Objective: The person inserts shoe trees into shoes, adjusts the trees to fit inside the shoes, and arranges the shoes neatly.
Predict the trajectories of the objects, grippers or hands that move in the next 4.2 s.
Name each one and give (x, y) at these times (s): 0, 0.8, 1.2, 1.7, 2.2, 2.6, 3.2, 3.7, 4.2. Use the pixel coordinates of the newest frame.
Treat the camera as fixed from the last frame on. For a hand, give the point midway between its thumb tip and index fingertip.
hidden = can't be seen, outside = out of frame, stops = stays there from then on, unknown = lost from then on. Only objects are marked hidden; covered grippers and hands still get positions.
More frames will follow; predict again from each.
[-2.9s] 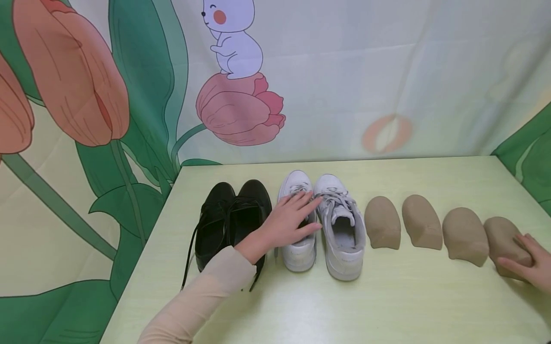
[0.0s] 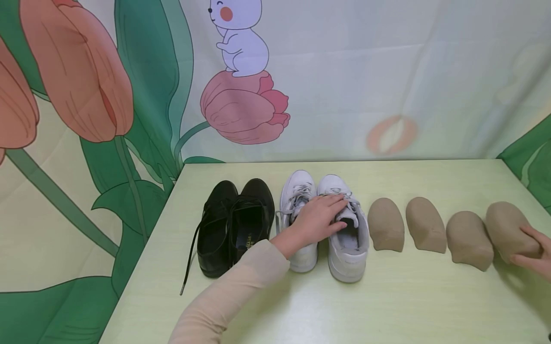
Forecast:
tan shoe tree: hidden (500, 224) (491, 221) (481, 220) (468, 218) (458, 217) (445, 217) (430, 218) (417, 220)

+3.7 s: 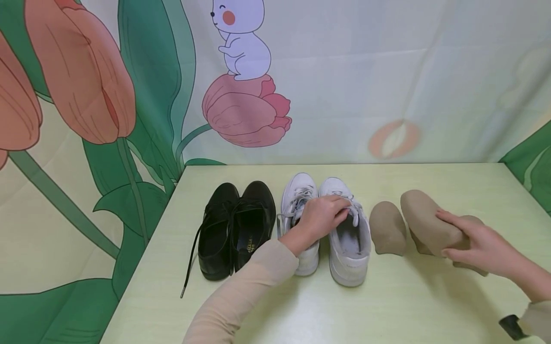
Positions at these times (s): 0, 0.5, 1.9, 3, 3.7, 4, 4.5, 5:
tan shoe tree: (431, 223) (418, 225) (395, 240) (374, 248) (368, 250) (366, 251) (363, 251) (360, 253)
right hand: (413, 224) (404, 226) (383, 239) (368, 246) (360, 245) (356, 245) (353, 245) (346, 246)

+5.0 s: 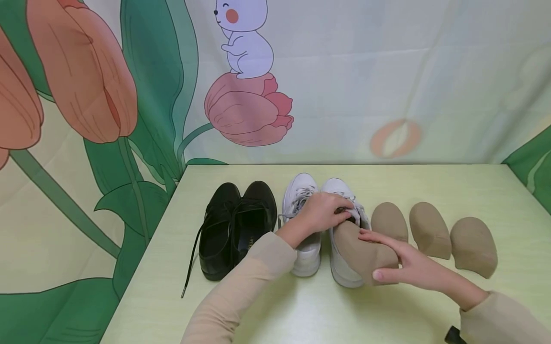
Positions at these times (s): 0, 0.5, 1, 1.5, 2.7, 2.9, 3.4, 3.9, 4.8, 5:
tan shoe tree: (364, 251) (365, 250) (365, 248) (364, 248) (361, 245) (360, 244) (357, 247) (357, 249) (356, 244) (355, 242)
right hand: (350, 244) (350, 241) (348, 240) (347, 241) (342, 236) (341, 235) (339, 238) (338, 241) (333, 234) (333, 232)

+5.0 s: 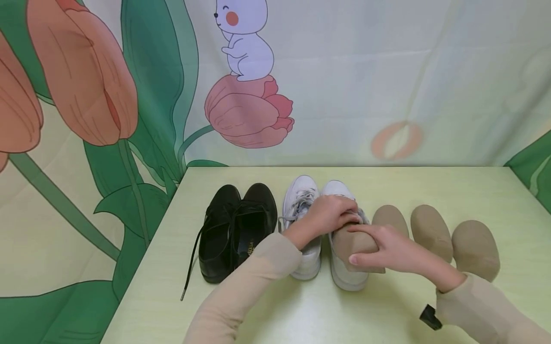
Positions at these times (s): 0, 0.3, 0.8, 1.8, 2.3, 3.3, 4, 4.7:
tan shoe tree: (356, 246) (356, 246) (355, 242) (351, 240) (349, 238) stops
left hand: (342, 211) (331, 212) (325, 212) stops
right hand: (333, 235) (336, 236) (333, 233) (334, 226) (334, 229) (332, 226) (337, 223) (336, 224)

